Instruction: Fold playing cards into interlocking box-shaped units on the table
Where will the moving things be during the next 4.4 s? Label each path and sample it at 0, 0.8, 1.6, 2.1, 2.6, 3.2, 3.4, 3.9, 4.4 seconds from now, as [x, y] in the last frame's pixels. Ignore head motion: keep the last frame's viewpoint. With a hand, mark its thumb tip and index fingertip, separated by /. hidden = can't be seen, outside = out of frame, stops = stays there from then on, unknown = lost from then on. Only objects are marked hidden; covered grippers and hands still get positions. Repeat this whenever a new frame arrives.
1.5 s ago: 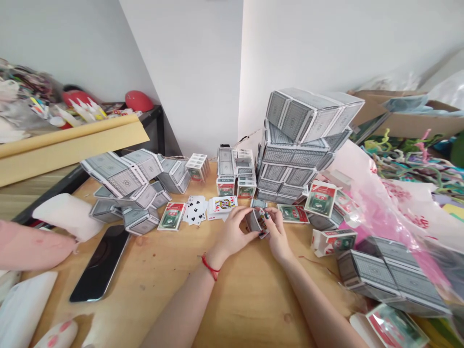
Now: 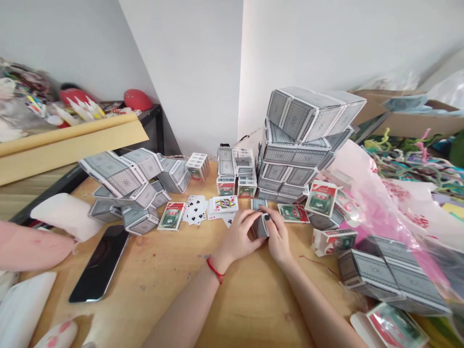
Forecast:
left hand: [264, 238]/[265, 215] [260, 235]/[264, 213] [265, 243]/[265, 222] [266, 243]/[264, 227] [264, 240]/[263, 222] [264, 242]/[262, 218] [264, 243]/[262, 219] [264, 245]/[260, 217] [255, 224]/[255, 205]
right hand: [268, 220]/[261, 210] [261, 224]/[257, 207] [264, 219]/[260, 209] [262, 220]/[256, 216] [261, 219]/[255, 215] [261, 220]/[254, 212] [261, 223]/[253, 213] [261, 229]/[252, 212] [252, 234]/[263, 205]

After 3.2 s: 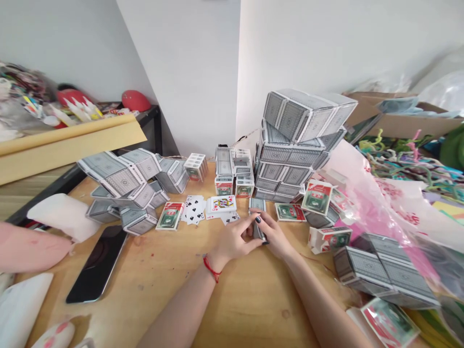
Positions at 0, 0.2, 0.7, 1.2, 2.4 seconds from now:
folded playing card unit: [258, 230] [259, 230] [256, 230] [256, 222] [255, 219]
left hand: [262, 241]/[259, 217] [261, 242]/[259, 218] [261, 244]/[257, 216] [252, 223]/[252, 204] [258, 234]/[255, 213]
right hand: [258, 219]/[252, 212] [258, 222]/[250, 212] [258, 227]/[250, 211] [249, 232]/[260, 204] [260, 223]/[261, 203]

